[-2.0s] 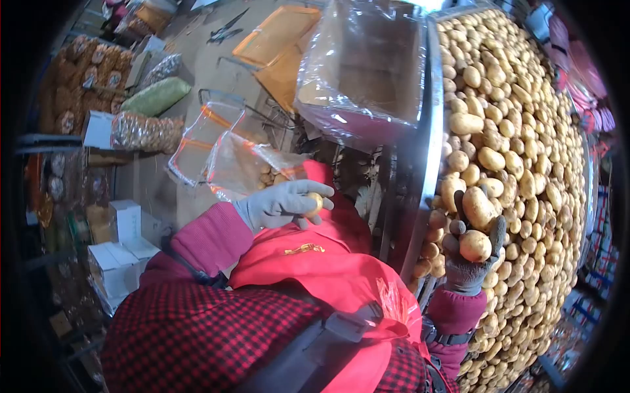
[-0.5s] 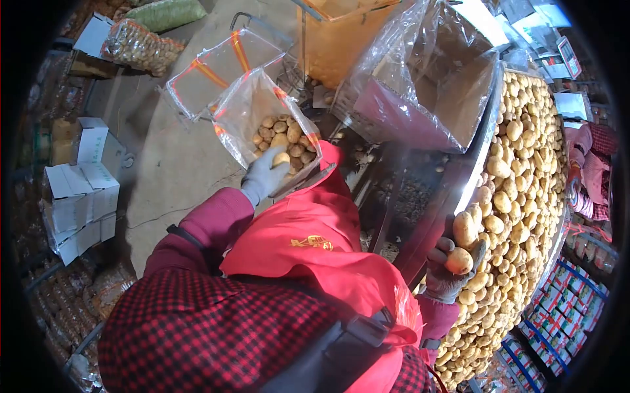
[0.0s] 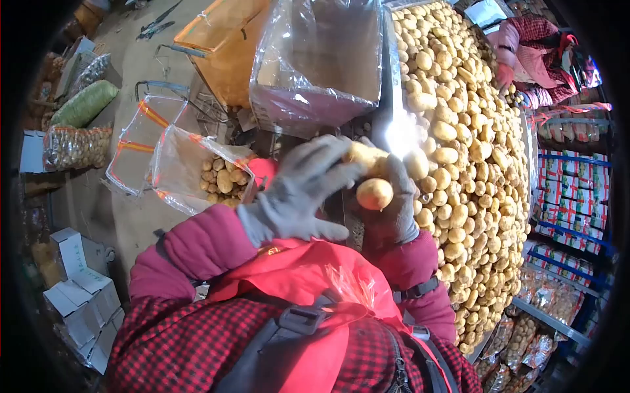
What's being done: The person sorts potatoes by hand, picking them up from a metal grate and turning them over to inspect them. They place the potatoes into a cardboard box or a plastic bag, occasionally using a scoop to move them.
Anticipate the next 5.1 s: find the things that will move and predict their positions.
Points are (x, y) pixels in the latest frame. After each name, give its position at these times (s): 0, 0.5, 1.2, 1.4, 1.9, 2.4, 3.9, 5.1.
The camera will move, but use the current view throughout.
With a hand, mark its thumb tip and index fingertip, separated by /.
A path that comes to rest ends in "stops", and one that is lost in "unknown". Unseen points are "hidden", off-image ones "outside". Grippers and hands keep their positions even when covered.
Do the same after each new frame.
large oblong potato: (367, 158) (356, 171) (345, 164) (292, 131) hidden hidden hidden hidden
round yellow potato: (374, 194) (363, 187) (328, 157) (267, 129) (149, 111) (325, 24) hidden hidden
left hand: (340, 226)/(356, 161) (362, 210)/(365, 154) (332, 169)/(338, 144) (259, 131)/(276, 120) (161, 109)/(155, 105) (336, 37)/(323, 13) (483, 116)/(495, 108) (498, 141)/(498, 133)
right hand: (398, 158)/(364, 146) (379, 161)/(350, 158) (364, 168)/(330, 183) (382, 166)/(347, 171) (395, 171)/(361, 172) (458, 190)/(433, 175) (499, 228)/(481, 207) (499, 223)/(498, 200)

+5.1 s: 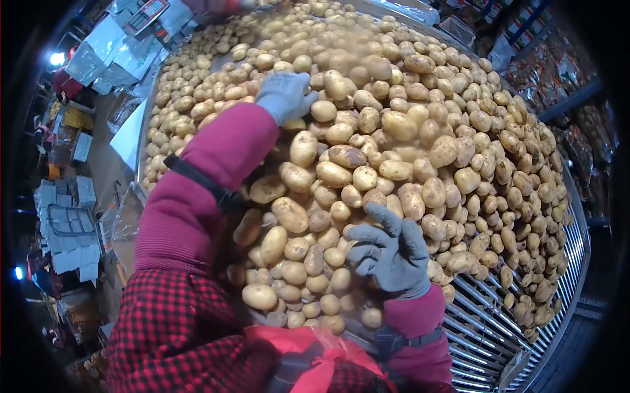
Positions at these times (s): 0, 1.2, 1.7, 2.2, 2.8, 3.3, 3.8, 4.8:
left hand: (314, 96)/(302, 89) (223, 367)/(212, 363) (192, 318)/(166, 303) (256, 167)/(276, 146) (262, 67)/(264, 57) (220, 134)/(209, 98) (247, 111)/(237, 81) (244, 106)/(242, 90)
right hand: (410, 220)/(367, 207) (402, 224)/(365, 201) (406, 219)/(370, 202) (320, 187)/(294, 177) (296, 152)/(270, 150) (292, 154)/(267, 152) (283, 156)/(261, 153) (278, 158)/(257, 157)

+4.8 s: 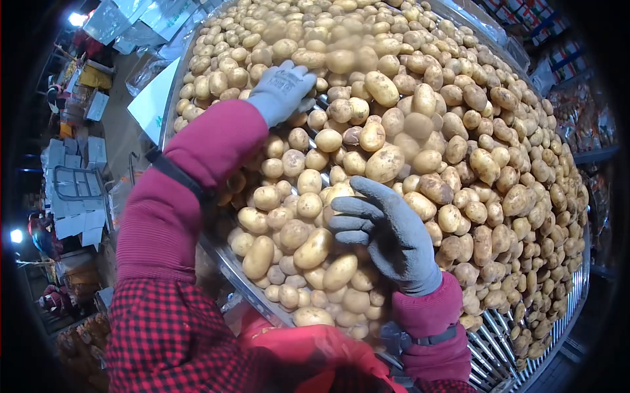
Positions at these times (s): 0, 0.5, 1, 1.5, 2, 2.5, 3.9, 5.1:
handful of small potatoes: hidden hidden hidden hidden (398, 213) (422, 215) (417, 217) (409, 216)
left hand: (314, 96)/(313, 75) (316, 99)/(305, 76) (314, 96)/(322, 77) (310, 97)/(320, 83) (413, 186)/(436, 156) (424, 115)/(432, 105) (400, 93)/(398, 74) (401, 95)/(405, 76)
right hand: (393, 198)/(354, 182) (391, 199)/(348, 183) (382, 196)/(341, 182) (384, 198)/(344, 178) (410, 211)/(411, 163) (410, 223)/(428, 171) (412, 229)/(412, 172) (404, 236)/(406, 172)

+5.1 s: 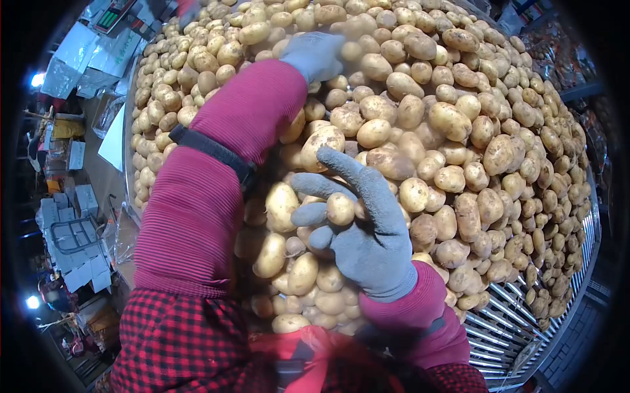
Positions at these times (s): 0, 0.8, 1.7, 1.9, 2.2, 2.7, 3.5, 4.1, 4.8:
handful of small potatoes: (345, 209) (349, 210) (359, 220) (354, 220) (345, 214) stops
left hand: (336, 66)/(338, 45) (281, 118)/(289, 105) (321, 65)/(311, 57) (313, 68)/(305, 58) (321, 166)/(327, 109) (258, 143)/(242, 92) (266, 71)/(262, 56) (253, 84)/(266, 72) (256, 83)/(270, 71)
right hand: (345, 233)/(327, 157) (337, 224)/(334, 155) (344, 225)/(342, 154) (352, 210)/(343, 150) (392, 195)/(346, 150) (342, 228)/(335, 156) (336, 227)/(333, 155) (333, 229)/(342, 152) (331, 232)/(336, 152)

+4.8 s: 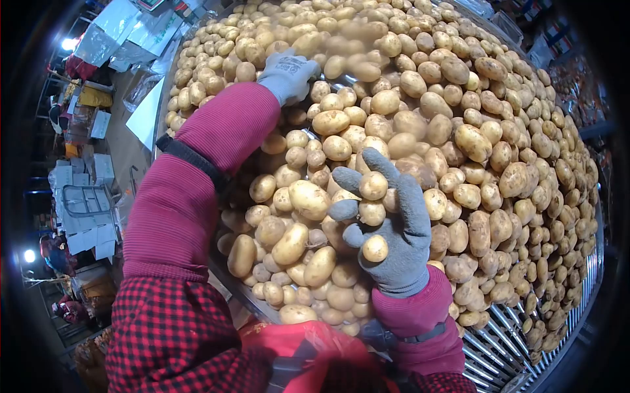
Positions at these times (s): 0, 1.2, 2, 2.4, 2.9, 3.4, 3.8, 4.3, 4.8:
handful of small potatoes: (376, 210) (380, 208) (373, 210) (373, 210) (379, 205) (377, 210) (375, 209) (363, 218) (368, 213)
left hand: (300, 83)/(314, 74) (221, 202)/(193, 157) (282, 78)/(263, 46) (293, 234)/(285, 188) (262, 150)/(262, 129) (242, 116)/(236, 105) (279, 136)/(266, 122) (282, 128)/(271, 112) (272, 247)/(249, 195)
right hand: (363, 221)/(375, 153) (414, 179)/(370, 150) (347, 216)/(392, 149) (401, 198)/(379, 150) (408, 180)/(377, 148) (411, 182)/(372, 151) (410, 182)/(373, 148) (365, 215)/(379, 161) (383, 207)/(375, 163)

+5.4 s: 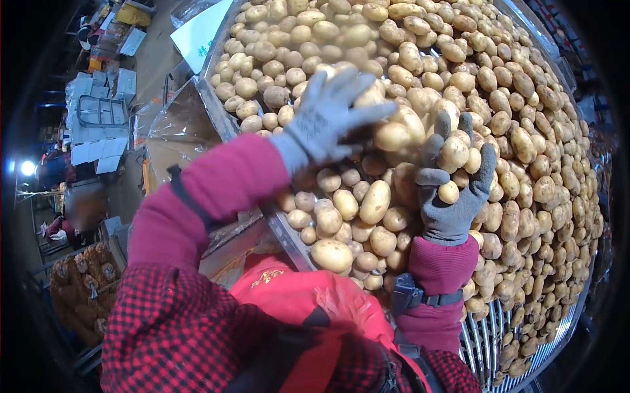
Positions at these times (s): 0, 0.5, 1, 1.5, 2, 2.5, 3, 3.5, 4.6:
handful of small potatoes: (456, 162) (453, 162) (451, 160) (494, 191) (494, 190) (493, 187) (487, 180) (499, 223) (505, 224)
oval yellow potato: hidden hidden hidden hidden (370, 133) (251, 138) (167, 218) hidden hidden
left hand: (365, 140)/(393, 106) (311, 68)/(312, 29) (275, 105)/(281, 84) (401, 175)/(429, 156) (364, 150)/(388, 116) (238, 129)/(259, 101) (151, 211)/(159, 201) (304, 200)/(312, 163) (205, 179)/(197, 159)
right hand: (488, 157)/(468, 117) (485, 159)/(462, 119) (486, 151)/(456, 113) (523, 187)/(506, 144) (525, 190)/(514, 150) (523, 188)/(510, 147) (516, 179)/(500, 139) (527, 221)/(519, 186) (530, 225)/(525, 186)

